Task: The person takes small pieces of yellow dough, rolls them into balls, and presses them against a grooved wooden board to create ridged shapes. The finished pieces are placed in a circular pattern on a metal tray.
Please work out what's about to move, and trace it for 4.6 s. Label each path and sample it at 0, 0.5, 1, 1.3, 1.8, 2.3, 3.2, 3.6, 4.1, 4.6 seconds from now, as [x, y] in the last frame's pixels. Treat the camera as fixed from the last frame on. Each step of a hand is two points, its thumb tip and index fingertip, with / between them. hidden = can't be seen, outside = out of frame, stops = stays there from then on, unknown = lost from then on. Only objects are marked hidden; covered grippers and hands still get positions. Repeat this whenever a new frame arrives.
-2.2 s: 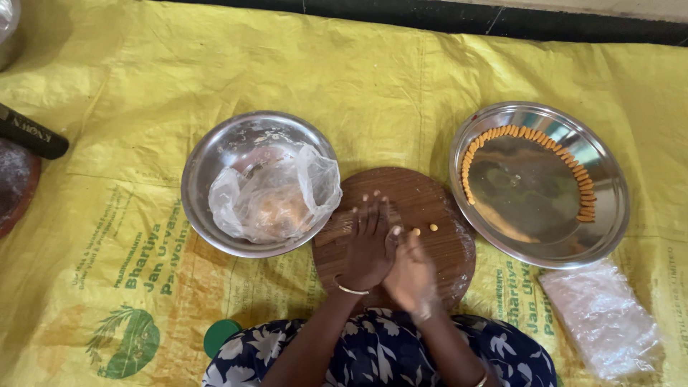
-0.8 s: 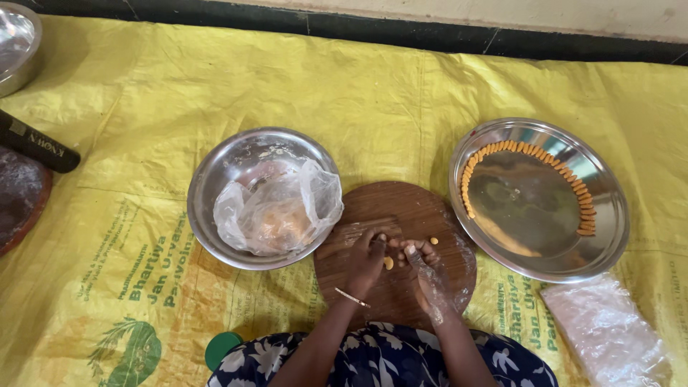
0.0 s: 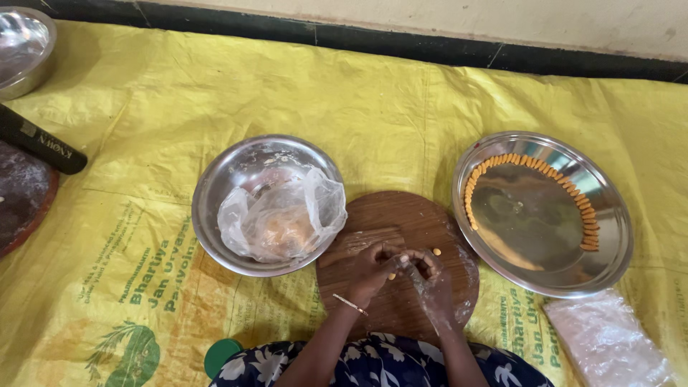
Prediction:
left hand: [405, 258]/[401, 255] [397, 250]/[396, 250] [402, 258]/[401, 258] [379, 241]/[389, 246] [379, 244]/[391, 251] [389, 246]/[421, 245] [391, 251]/[385, 219] [380, 255]/[368, 222] [347, 257]/[343, 234] [374, 263]/[367, 226]
right hand: [404, 265]/[403, 255] [401, 266]/[403, 257] [401, 265]/[399, 261] [395, 270]/[393, 264] [399, 276]/[397, 267] [402, 263]/[406, 230] [400, 279]/[393, 251] [430, 255]/[426, 247] [441, 258]/[440, 248] [429, 254]/[426, 244]

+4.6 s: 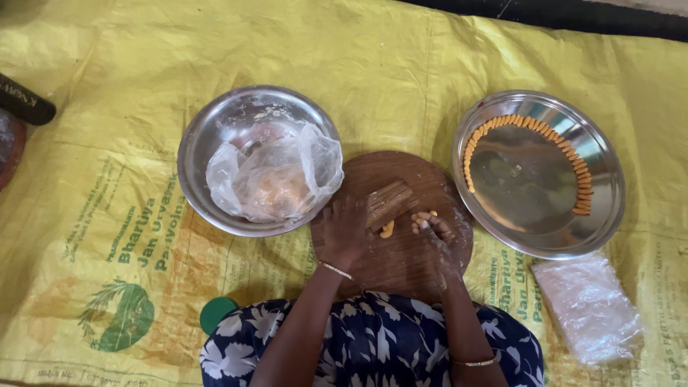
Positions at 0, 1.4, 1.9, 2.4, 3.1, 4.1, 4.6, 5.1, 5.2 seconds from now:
grooved wooden board: [386, 203] [370, 201] [372, 199] [375, 197] stops
left hand: [368, 234]/[362, 196] [366, 213]/[369, 193] stops
right hand: [423, 224]/[420, 215] [400, 204]/[397, 196] [391, 210]/[389, 201] [387, 214]/[387, 206] [383, 209]/[389, 200] [389, 208]/[398, 199] [393, 205]/[399, 201] stops

